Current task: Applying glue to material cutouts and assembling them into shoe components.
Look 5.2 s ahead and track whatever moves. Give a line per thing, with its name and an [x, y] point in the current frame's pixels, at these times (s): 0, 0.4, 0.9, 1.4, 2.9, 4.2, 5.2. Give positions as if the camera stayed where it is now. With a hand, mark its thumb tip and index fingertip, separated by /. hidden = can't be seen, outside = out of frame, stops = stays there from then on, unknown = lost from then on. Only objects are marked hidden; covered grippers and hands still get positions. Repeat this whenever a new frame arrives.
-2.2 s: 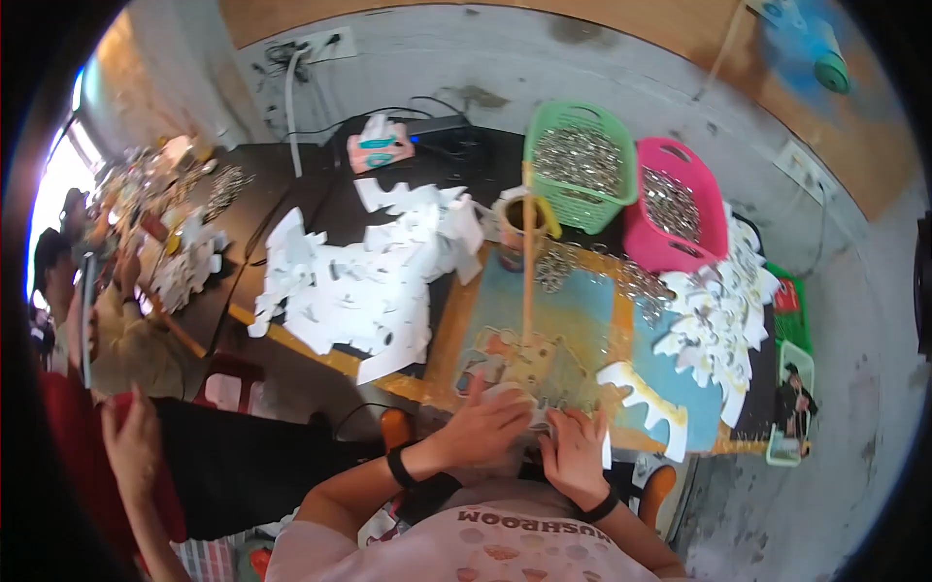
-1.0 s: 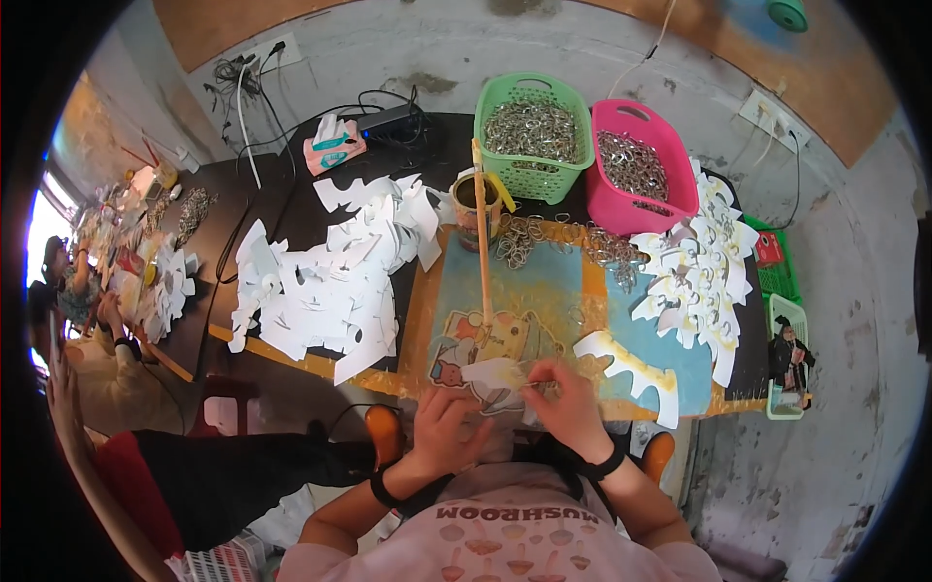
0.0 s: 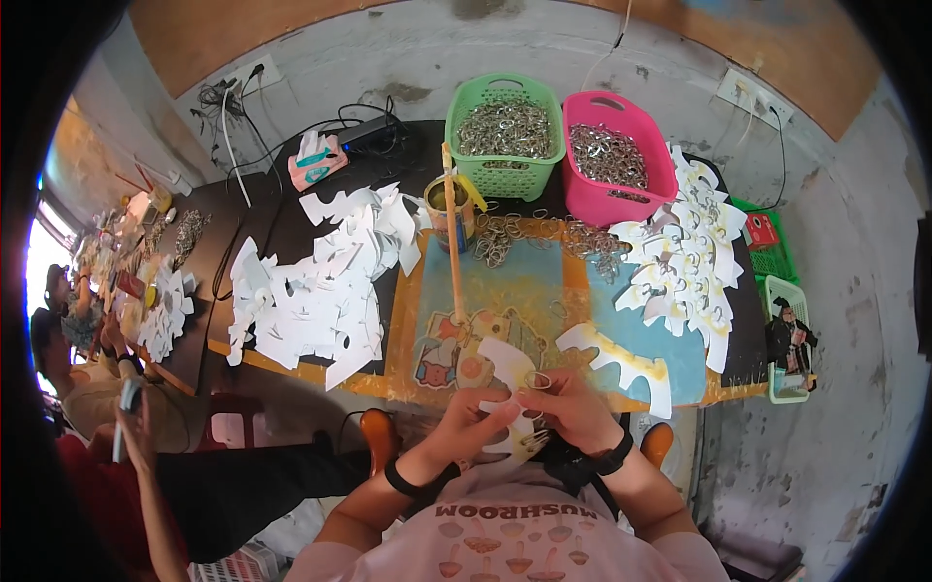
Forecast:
white notched shoe cutout with metal rings: [521, 404] [510, 399] [516, 404] [511, 391] [513, 400] [551, 389] [551, 389]
left hand: [517, 414]/[524, 422] [502, 390]/[509, 404] [508, 402]/[510, 419] [511, 412]/[511, 412] [500, 390]/[488, 387] [493, 408]/[497, 383] [484, 412]/[489, 408]
right hand: [524, 393]/[527, 402] [515, 415]/[520, 418] [525, 421]/[523, 419] [525, 391]/[518, 391] [528, 394]/[530, 381] [509, 410]/[504, 405] [519, 425]/[507, 408]

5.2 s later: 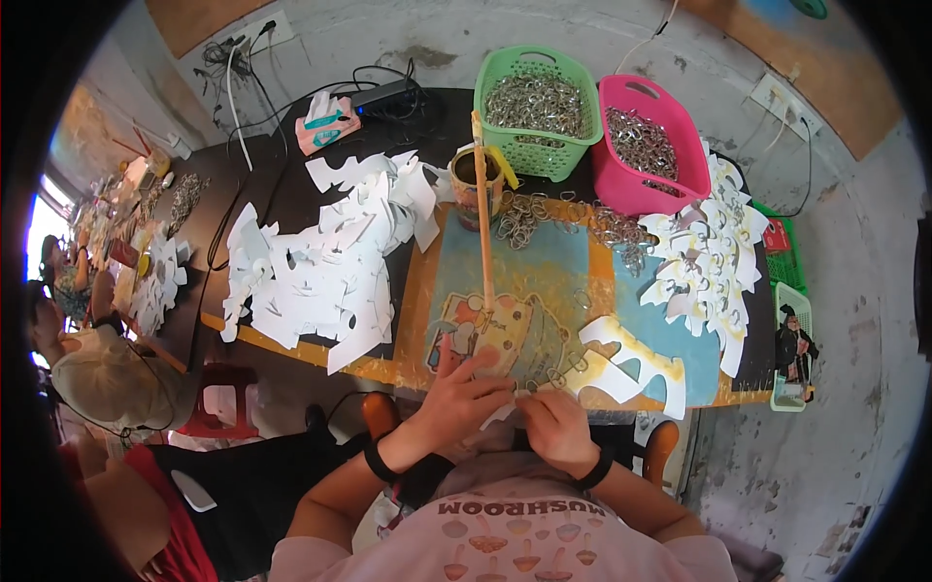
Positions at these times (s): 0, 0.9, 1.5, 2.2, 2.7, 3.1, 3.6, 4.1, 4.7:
white notched shoe cutout with metal rings: [568, 383] [567, 382] [565, 388] [556, 393] [558, 393] [555, 391] stops
left hand: [496, 402]/[502, 399] [494, 407]/[507, 401] [493, 407]/[506, 394] [480, 425]/[491, 411] [488, 404]/[495, 398] [484, 414]/[488, 403] [478, 417]/[492, 404] [483, 412]/[499, 400] [491, 432]/[495, 413]
right hand: [533, 418]/[522, 401] [542, 416]/[531, 390] [529, 419]/[531, 382] [529, 432]/[514, 400] [529, 431]/[516, 400] [529, 434]/[512, 401] [527, 432]/[513, 400] [520, 415]/[518, 398] [538, 420]/[533, 399]

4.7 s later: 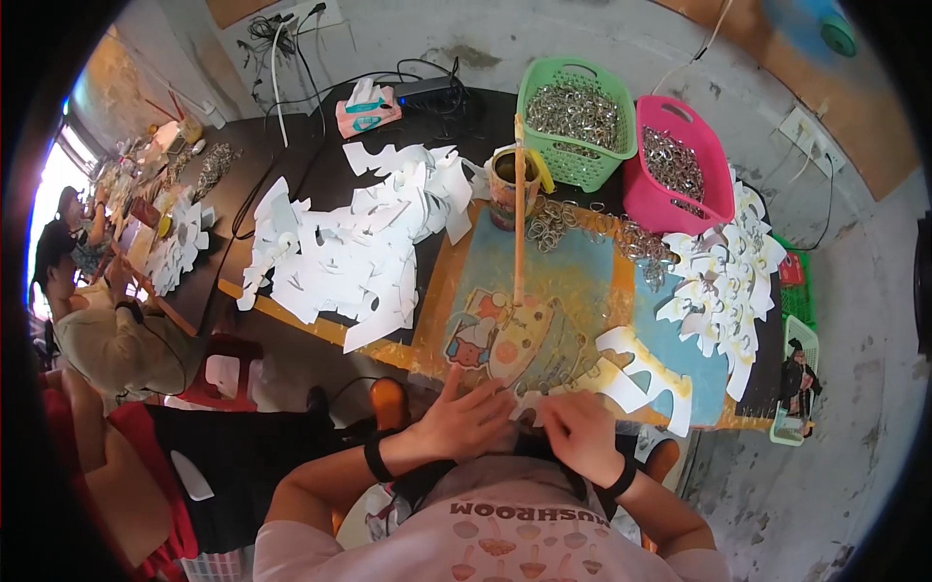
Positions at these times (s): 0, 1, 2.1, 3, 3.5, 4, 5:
white notched shoe cutout with metal rings: [561, 391] [525, 421] [522, 406] [517, 389] [495, 390] stops
left hand: [498, 428]/[505, 410] [515, 423]/[512, 408] [519, 400]/[530, 396] [514, 397]/[522, 400] [481, 379]/[493, 387] stops
right hand: [547, 421]/[544, 398] [530, 421]/[538, 408] [533, 415]/[538, 412] [525, 393]/[527, 400] [769, 427]/[639, 378] [847, 385]/[796, 354] [805, 382]/[737, 333]

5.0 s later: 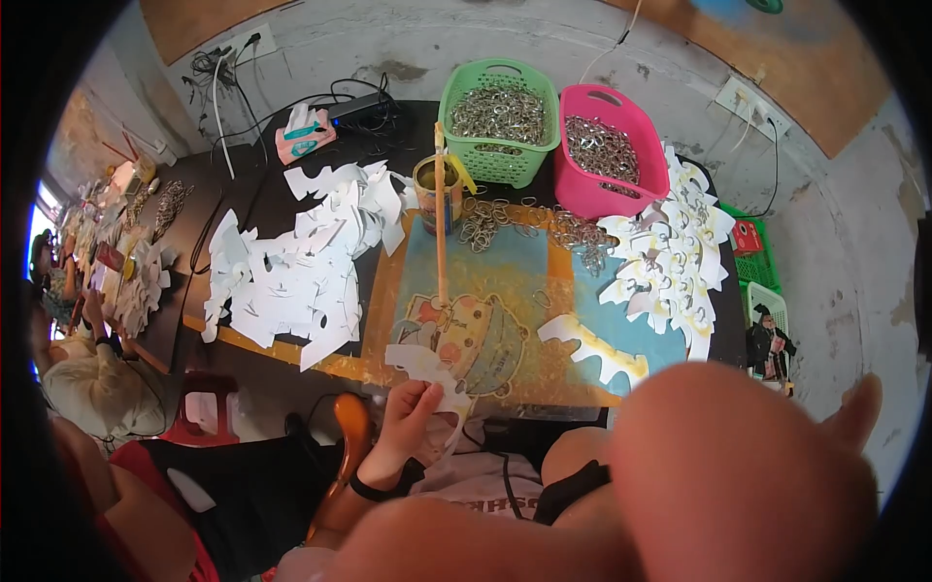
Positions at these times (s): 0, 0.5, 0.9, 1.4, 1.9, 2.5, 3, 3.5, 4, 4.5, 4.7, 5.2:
white notched shoe cutout with metal rings: [450, 390] [451, 390] [450, 384] [454, 379] [450, 389] [455, 377] [453, 370] [459, 388] [477, 393] [481, 395] stops
left hand: [432, 387]/[446, 391] [433, 386]/[448, 392] [432, 385]/[447, 389] [436, 379]/[455, 390] [431, 374]/[437, 386] [451, 388]/[450, 387] [450, 389]/[446, 373] [421, 394]/[392, 374] [475, 387]/[482, 357] [467, 391]/[475, 388] stops
right hand: [713, 348]/[601, 304] [686, 359]/[598, 316] [664, 345]/[591, 304] [479, 398]/[473, 386] [476, 391]/[471, 392] [479, 382]/[479, 373] [475, 390]/[476, 376] [488, 387]/[487, 383] [498, 393]/[491, 382] [504, 394]/[486, 378] [507, 398]/[490, 383] [507, 402]/[498, 384]

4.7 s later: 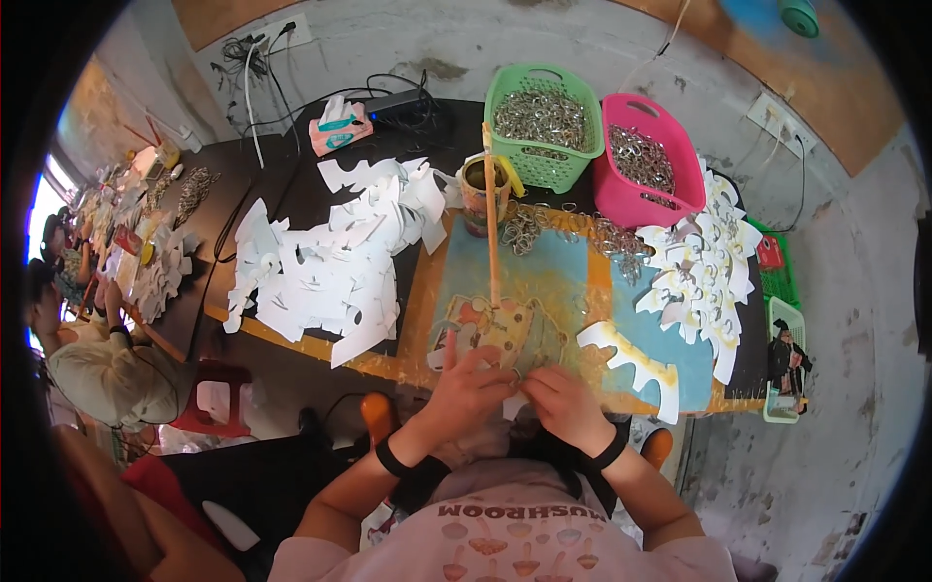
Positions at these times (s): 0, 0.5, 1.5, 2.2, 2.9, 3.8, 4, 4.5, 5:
left hand: [497, 395]/[507, 395] [497, 397]/[514, 393] [496, 403]/[512, 396] [496, 402]/[515, 393] [495, 394]/[515, 382] [495, 392]/[511, 391] [500, 396]/[504, 380] stops
right hand: [540, 403]/[524, 388] [541, 407]/[534, 389] [526, 391]/[534, 388] [533, 401]/[527, 381] [528, 418]/[524, 384] [529, 420]/[527, 387] [528, 405]/[522, 371] [522, 404]/[509, 372] [527, 407]/[520, 374]

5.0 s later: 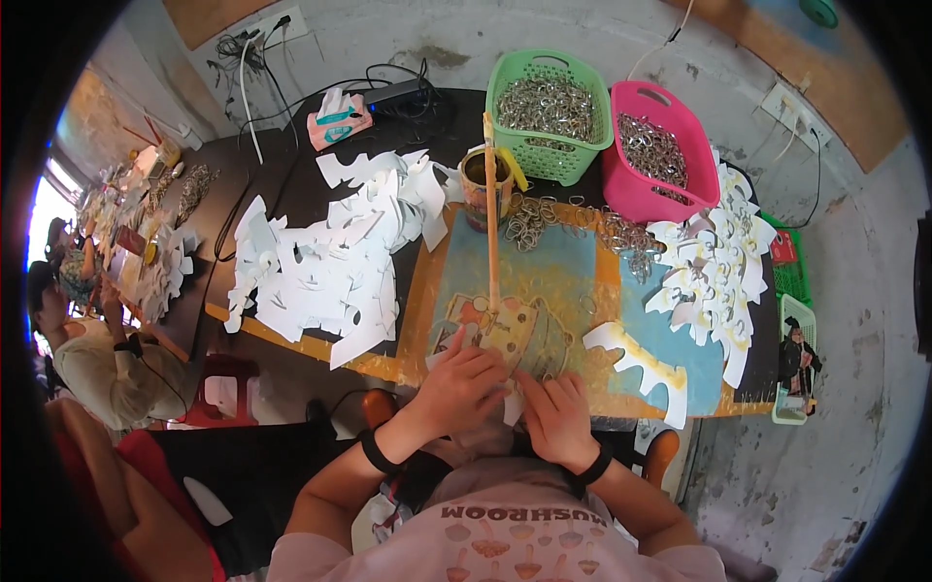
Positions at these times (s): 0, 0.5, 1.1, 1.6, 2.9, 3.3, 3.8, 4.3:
left hand: [500, 394]/[503, 375] [513, 389]/[527, 379] [505, 396]/[527, 386] [495, 399]/[516, 387] [488, 392]/[500, 381] [489, 406]/[507, 395] stops
right hand: [530, 408]/[524, 375] [532, 426]/[527, 402] [529, 437]/[526, 405] [528, 432]/[526, 403] [536, 421]/[535, 396] [528, 420]/[531, 391] [529, 420]/[525, 394] [531, 382]/[530, 365]

